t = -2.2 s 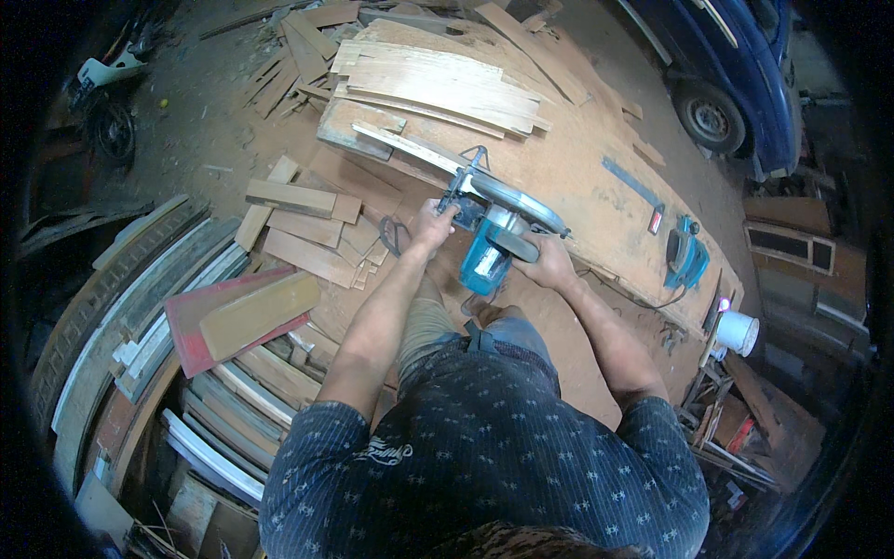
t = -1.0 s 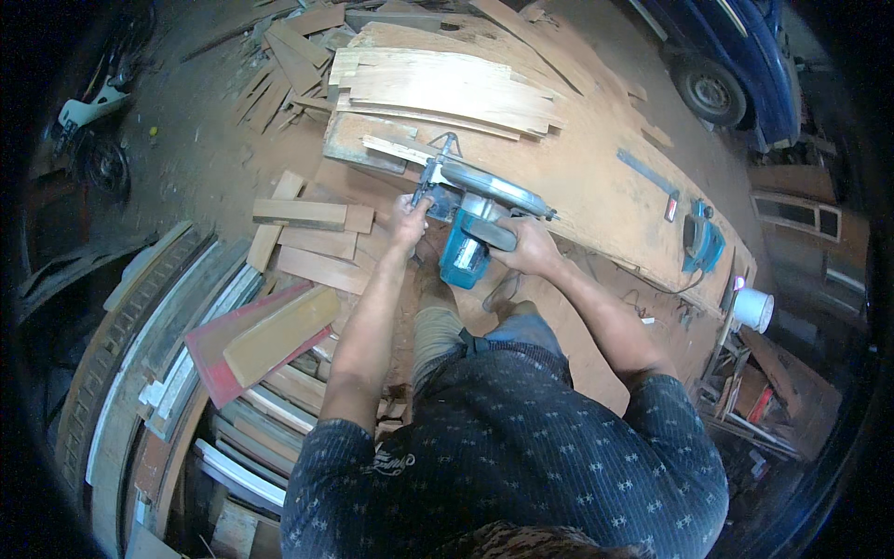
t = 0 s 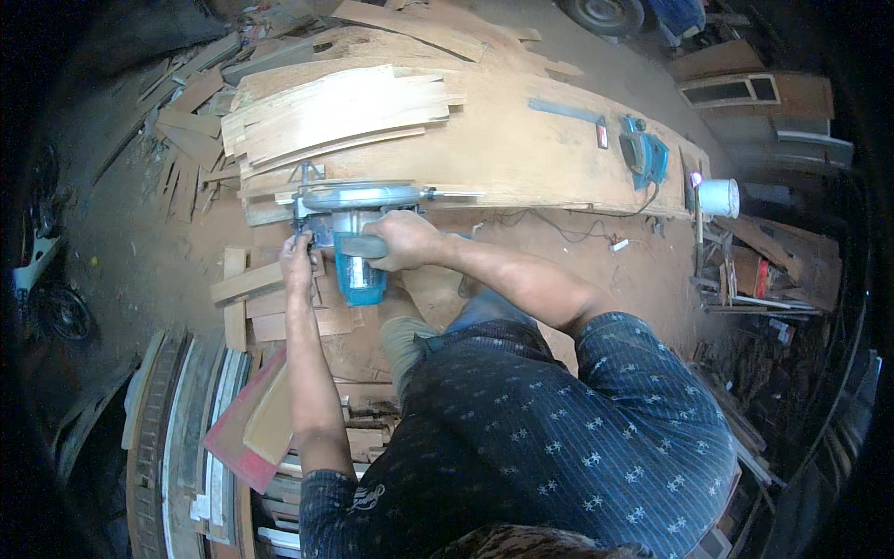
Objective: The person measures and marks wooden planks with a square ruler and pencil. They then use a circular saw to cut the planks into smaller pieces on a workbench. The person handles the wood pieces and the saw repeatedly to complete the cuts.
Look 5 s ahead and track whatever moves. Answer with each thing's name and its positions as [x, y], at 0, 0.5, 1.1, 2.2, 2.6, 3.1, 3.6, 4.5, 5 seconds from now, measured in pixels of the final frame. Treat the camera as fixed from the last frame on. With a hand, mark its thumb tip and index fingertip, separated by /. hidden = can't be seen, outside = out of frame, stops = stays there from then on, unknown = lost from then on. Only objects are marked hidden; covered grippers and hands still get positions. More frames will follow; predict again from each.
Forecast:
teal circular saw: [358, 231] [333, 231] [317, 231] [294, 242] [547, 240] [644, 278] [665, 254] [642, 256] [624, 239]
wooden plank with a dark stripe: [436, 198] [436, 198] [436, 198] [436, 198] [436, 198] [425, 187] [581, 152] [404, 182] [407, 182]
left hand: [309, 233]/[309, 235] [285, 237]/[288, 241] [270, 239]/[273, 242] [245, 257]/[249, 263] [445, 232]/[434, 228] [457, 190]/[452, 175] [578, 160]/[574, 129] [336, 196]/[334, 190] [367, 182]/[355, 172]
right hand: [374, 265]/[372, 245] [346, 267]/[349, 246] [328, 266]/[332, 247] [314, 283]/[312, 255] [561, 292]/[555, 257] [641, 311]/[643, 295] [665, 285]/[667, 274] [655, 285]/[653, 275] [633, 275]/[635, 262]

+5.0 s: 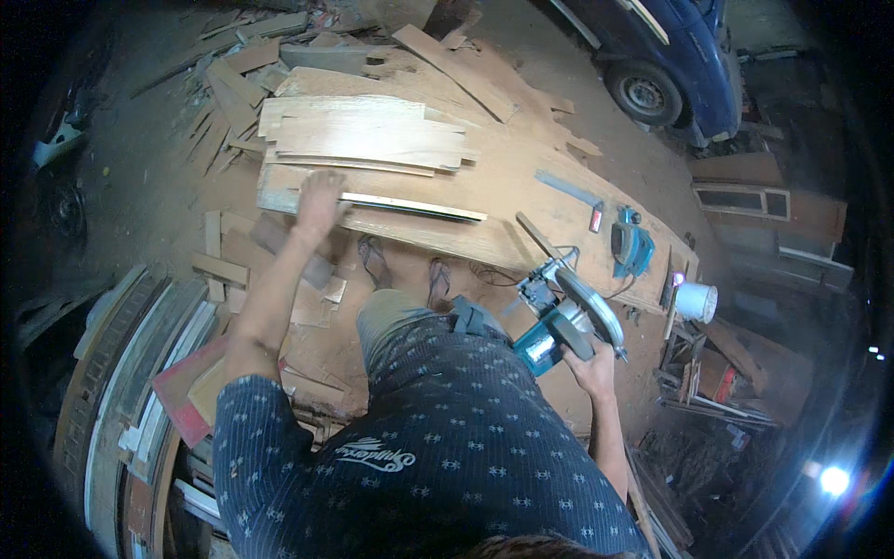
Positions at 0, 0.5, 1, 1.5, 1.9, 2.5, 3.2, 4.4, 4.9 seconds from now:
teal circular saw: [567, 316] [553, 288] [549, 277] [535, 272] [511, 273] [451, 258] [353, 246] [277, 232] [557, 220]
wooden plank with a dark stripe: [398, 207] [363, 182] [363, 182] [363, 182] [363, 182] [363, 182] [363, 182] [363, 182] [393, 185]
left hand: [352, 198]/[345, 186] [506, 256]/[492, 260] [489, 248]/[473, 256] [473, 245]/[454, 247] [451, 239]/[435, 243] [411, 232]/[398, 237] [346, 228]/[338, 232] [263, 223]/[258, 222] [409, 202]/[378, 220]
right hand: [565, 351]/[573, 340] [557, 305]/[560, 293] [548, 281]/[548, 265] [533, 277]/[534, 263] [515, 273]/[516, 257] [471, 262]/[472, 244] [394, 260]/[395, 242] [320, 257]/[324, 228] [584, 200]/[576, 187]

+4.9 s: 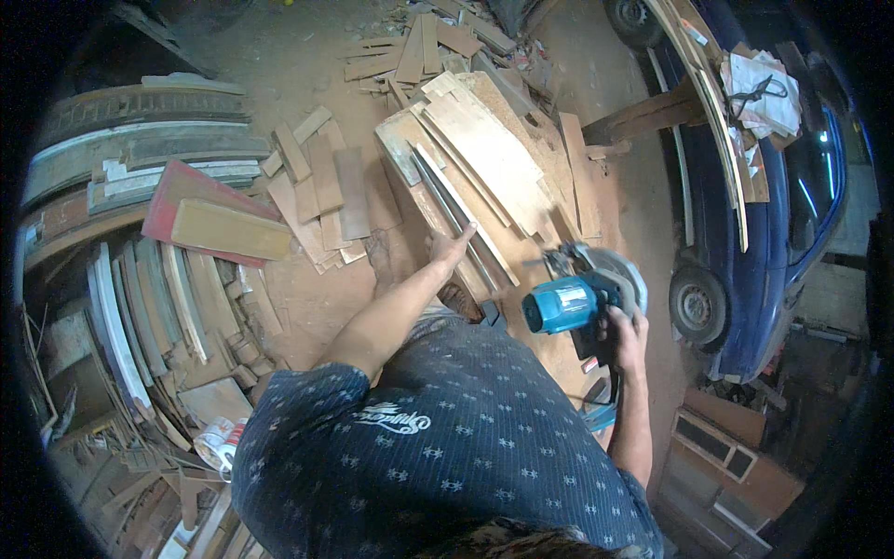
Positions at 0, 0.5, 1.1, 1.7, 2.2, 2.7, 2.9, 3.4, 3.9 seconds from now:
teal circular saw: [590, 291] [613, 346] [606, 349] stops
wooden plank with a dark stripe: [465, 217] [433, 207] [453, 239] [400, 251] [416, 251] [475, 154] [483, 179] [513, 244] [492, 212]
thin wooden slat with one white face: hidden hidden hidden [518, 270] [573, 87] [505, 67] stops
left hand: [478, 226]/[443, 221] [482, 231]/[465, 237] [483, 270]/[488, 268] [439, 276]/[463, 275] [456, 294]/[448, 284] [534, 229]/[507, 197] [621, 236]/[595, 194] [627, 335]/[638, 317] [643, 305]/[640, 288]
right hand: [609, 310]/[608, 300] [572, 345]/[573, 342] [525, 271]/[495, 275] [524, 283]/[509, 277] [495, 237]/[491, 233] [526, 251]/[523, 232] [525, 270]/[521, 248] [529, 262]/[544, 239] [546, 298]/[544, 293]

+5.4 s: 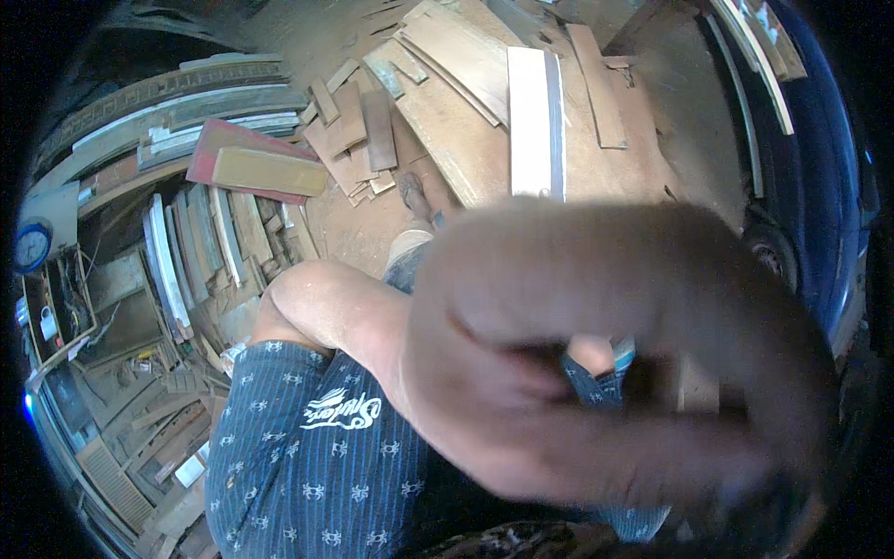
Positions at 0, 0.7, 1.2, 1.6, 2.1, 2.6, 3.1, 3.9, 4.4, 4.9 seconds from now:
teal circular saw: [608, 263] [608, 263] [608, 263] [608, 263] [608, 263] [608, 263] [608, 263] [608, 263] [605, 265] [579, 296]
wooden plank with a dark stripe: [538, 147] [458, 127] [340, 183] [320, 209] stops
wooden plank with a mottled dark face: hidden hidden hidden [458, 68] [467, 83] [477, 111] [441, 129] [448, 133] stops
left hand: [662, 483]/[686, 423] [448, 175]/[455, 181] [335, 226]/[334, 217] [305, 279]/[309, 289] [338, 285]/[343, 296] [343, 251]/[346, 258] [332, 269]/[339, 276] [340, 266]/[342, 265] [356, 241]/[361, 245] [492, 210]/[487, 219]
right hand: [545, 193]/[546, 207] [468, 155]/[463, 160] [476, 182]/[474, 184] [508, 141]/[534, 105] [491, 142]/[497, 131] [489, 163]/[502, 158] [483, 190]/[491, 175] [520, 234]/[532, 229] [561, 280]/[566, 276] [606, 305]/[599, 315]

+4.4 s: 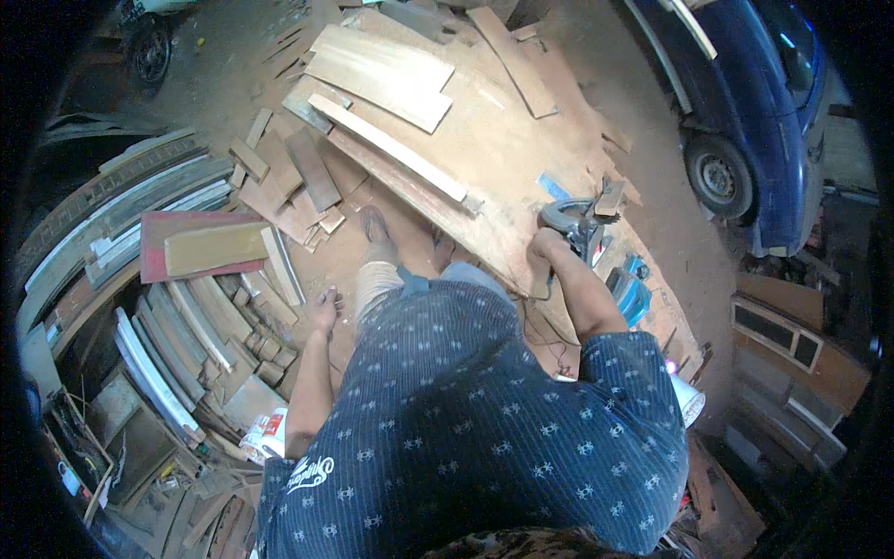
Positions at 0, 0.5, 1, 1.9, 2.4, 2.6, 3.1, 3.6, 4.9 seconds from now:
teal circular saw: [576, 228] [550, 271] [495, 367] [457, 324] [419, 287] [408, 270] [370, 225] [333, 187] [238, 117]
left hand: [334, 289]/[338, 291] [465, 215]/[460, 224] [490, 258]/[481, 254] [456, 221]/[451, 224] [445, 214]/[442, 219] [442, 213]/[437, 218] [427, 209]/[425, 212] [407, 199]/[402, 202] [352, 168]/[350, 173]
right hand: [538, 256]/[541, 250] [606, 266]/[600, 276] [525, 340]/[532, 309] [497, 280]/[503, 264] [487, 269]/[494, 255] [482, 269]/[490, 256] [468, 263]/[474, 250] [442, 252]/[450, 239] [378, 217]/[388, 201]

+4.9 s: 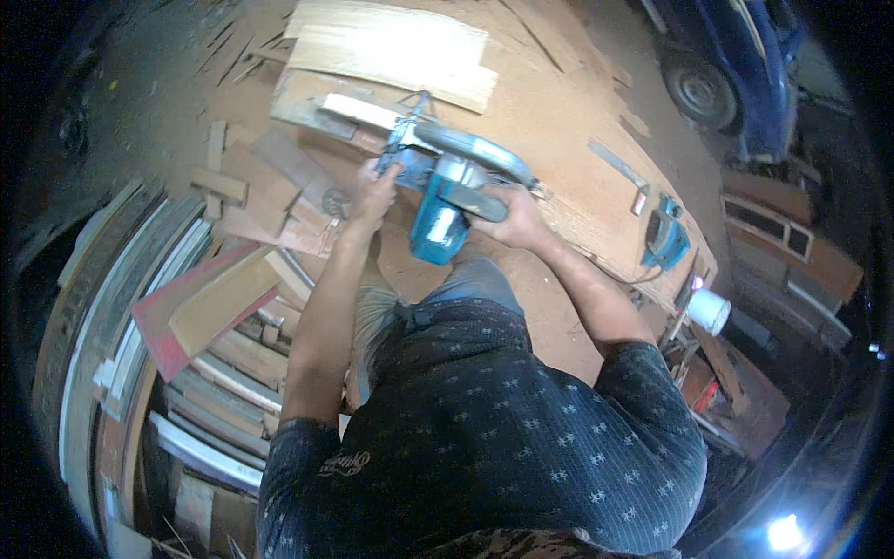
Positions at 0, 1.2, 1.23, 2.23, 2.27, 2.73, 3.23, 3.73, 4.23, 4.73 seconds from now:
teal circular saw: [454, 179] [374, 155] [370, 153] [319, 132] [310, 133] [384, 155] [635, 289] [648, 320] [640, 315] [626, 316]
wooden plank with a mottled dark face: [384, 120] [384, 120] [384, 120] [384, 120] [384, 120] [384, 120] [396, 129] [508, 102] [494, 138] [482, 152]
left hand: [401, 164]/[397, 170] [324, 145]/[324, 148] [321, 144]/[321, 147] [273, 130]/[275, 136] [269, 130]/[271, 136] [321, 138]/[319, 129] [516, 183]/[516, 165] [584, 165]/[585, 136] [484, 143]/[487, 90] [401, 125]/[413, 99]
right hand: [473, 222]/[473, 198] [382, 194]/[390, 176] [378, 193]/[388, 176] [306, 172]/[323, 154] [301, 171]/[317, 153] [419, 224]/[418, 183] [620, 334]/[629, 314] [636, 345]/[641, 335] [632, 339]/[635, 331] [619, 346]/[624, 342]

